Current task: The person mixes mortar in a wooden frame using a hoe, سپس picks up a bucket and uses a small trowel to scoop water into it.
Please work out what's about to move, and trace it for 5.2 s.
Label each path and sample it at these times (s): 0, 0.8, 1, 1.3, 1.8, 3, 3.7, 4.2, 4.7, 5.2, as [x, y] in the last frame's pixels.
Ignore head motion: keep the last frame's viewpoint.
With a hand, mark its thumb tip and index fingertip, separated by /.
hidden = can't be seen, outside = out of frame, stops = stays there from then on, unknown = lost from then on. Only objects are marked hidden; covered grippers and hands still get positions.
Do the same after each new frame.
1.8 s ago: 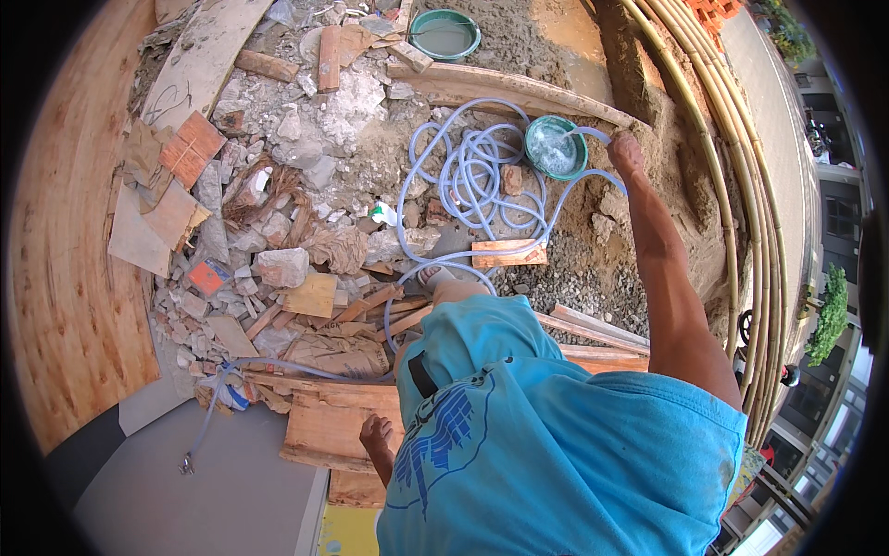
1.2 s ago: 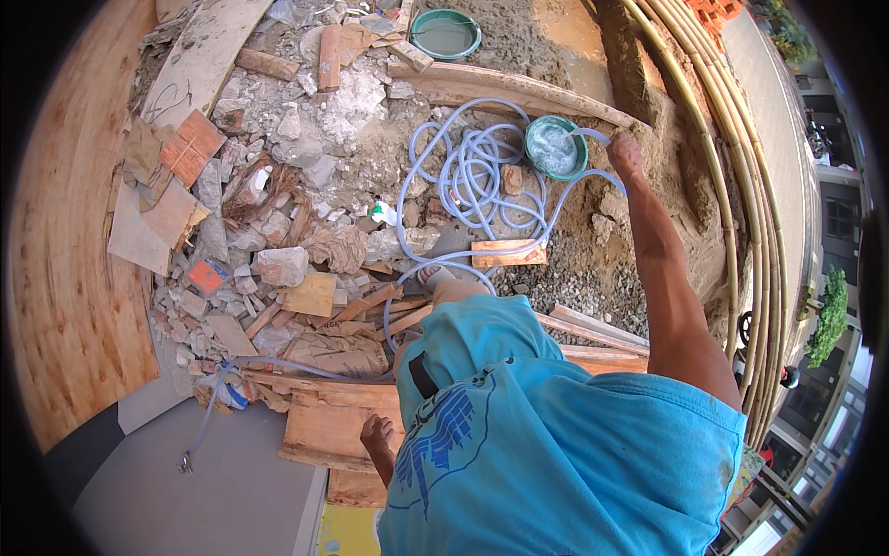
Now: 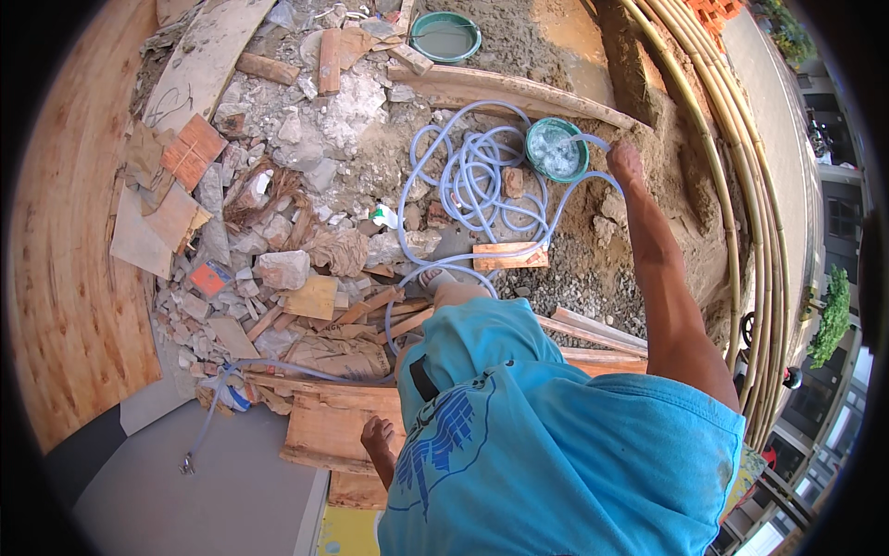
right hand: [614, 145]/[614, 151] [614, 152]/[612, 154] [613, 152]/[611, 155] [614, 151]/[613, 156] [613, 152]/[612, 156] [595, 90]/[591, 84] [564, 69]/[559, 56] [557, 70]/[553, 56] stops

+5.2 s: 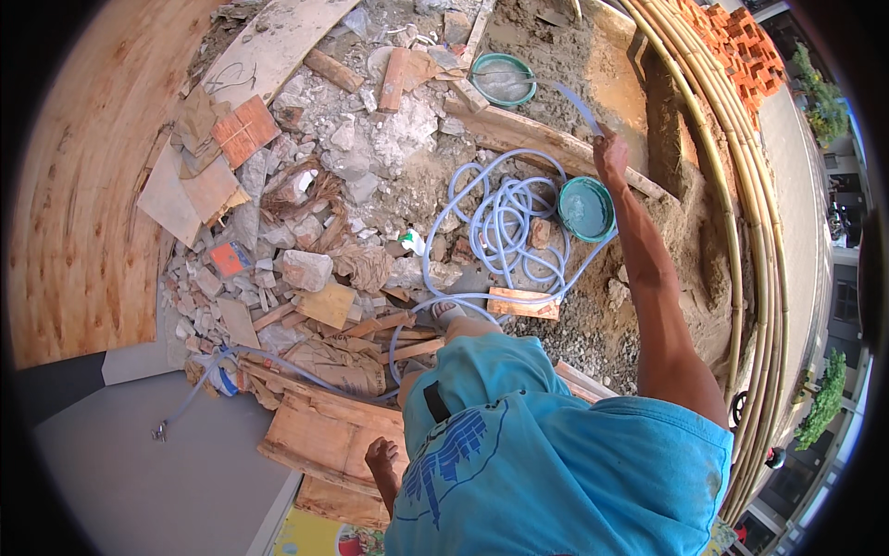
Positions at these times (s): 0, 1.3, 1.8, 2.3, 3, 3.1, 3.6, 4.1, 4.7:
light blue water hose: [503, 221] [497, 230] [493, 243] [459, 261] [445, 276] [448, 272] [457, 262] [452, 267] [445, 289]
left hand: [386, 440]/[384, 437] [390, 436]/[390, 433] [376, 452]/[374, 450] [306, 452]/[304, 447] [347, 479]/[347, 476] [349, 480]/[349, 477] [345, 476]/[345, 472] [340, 472]/[340, 468] [248, 463]/[238, 460]
right hand: [601, 138]/[599, 123] [645, 227]/[644, 218] [601, 224]/[595, 222] [512, 248]/[501, 245] [475, 208]/[474, 212] [479, 201]/[476, 203] [498, 213]/[498, 201] [483, 217]/[480, 202] [477, 208]/[475, 203]

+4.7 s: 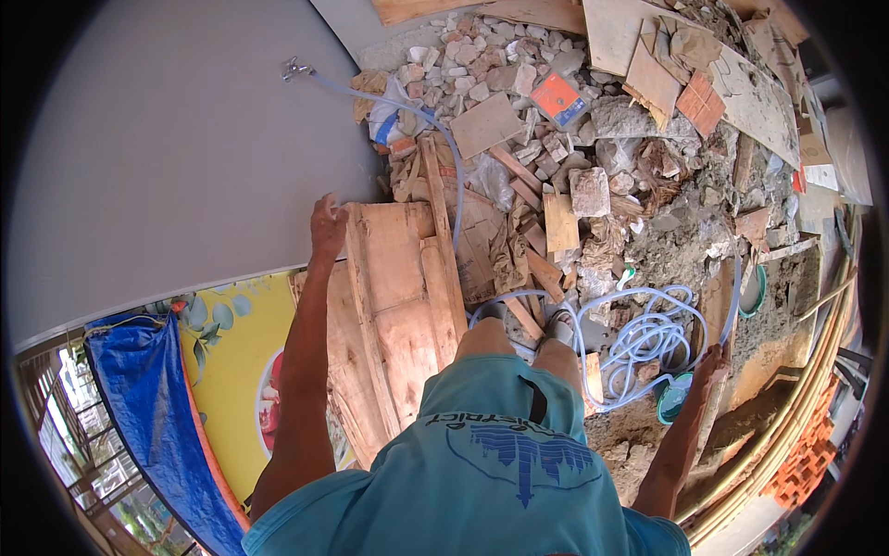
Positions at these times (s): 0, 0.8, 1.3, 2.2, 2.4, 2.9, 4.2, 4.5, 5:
light blue water hose: [642, 341] [637, 341] [640, 342] [637, 327] [638, 318] [633, 304] [665, 288] stops
left hand: [351, 209]/[344, 193] [300, 225]/[291, 207] [283, 235]/[276, 217] [295, 99]/[287, 97] [294, 83]/[284, 80] [286, 77]/[288, 67] [295, 69]/[280, 80] [291, 74]/[276, 77] [283, 78]/[276, 68]
right hand: [720, 347]/[719, 342] [721, 339]/[718, 336] [721, 331]/[719, 325] [721, 303]/[718, 312] [719, 299]/[717, 307] [713, 294]/[709, 302] [745, 278]/[744, 271] [760, 269]/[758, 264] [755, 269]/[754, 263]

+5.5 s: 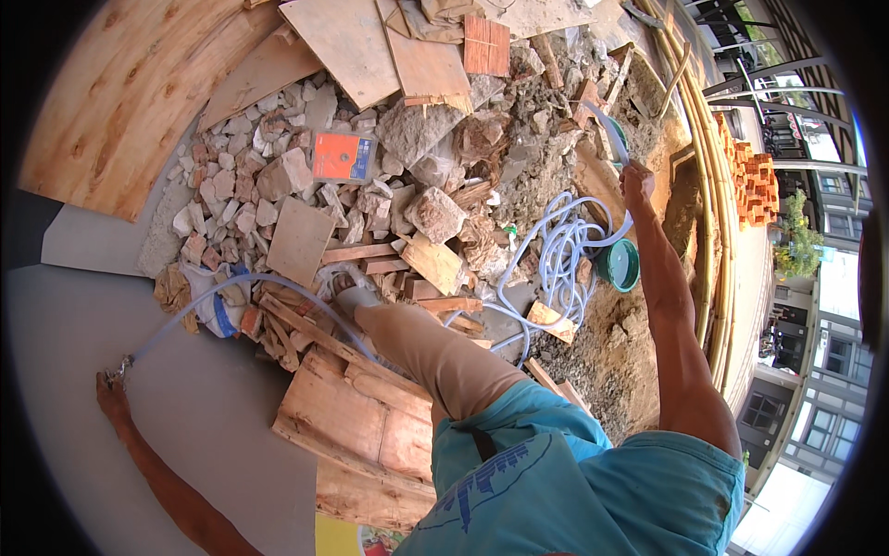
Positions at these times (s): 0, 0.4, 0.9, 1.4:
light blue water hose: [563, 247] [566, 249] [573, 254] [577, 260]
left hand: [114, 379]/[100, 369] [113, 375]/[100, 367] [149, 381]/[132, 377] [348, 446]/[335, 437]
right hand: [629, 170]/[623, 164] [624, 175]/[617, 173] [626, 188]/[620, 190] [625, 190]/[624, 193]

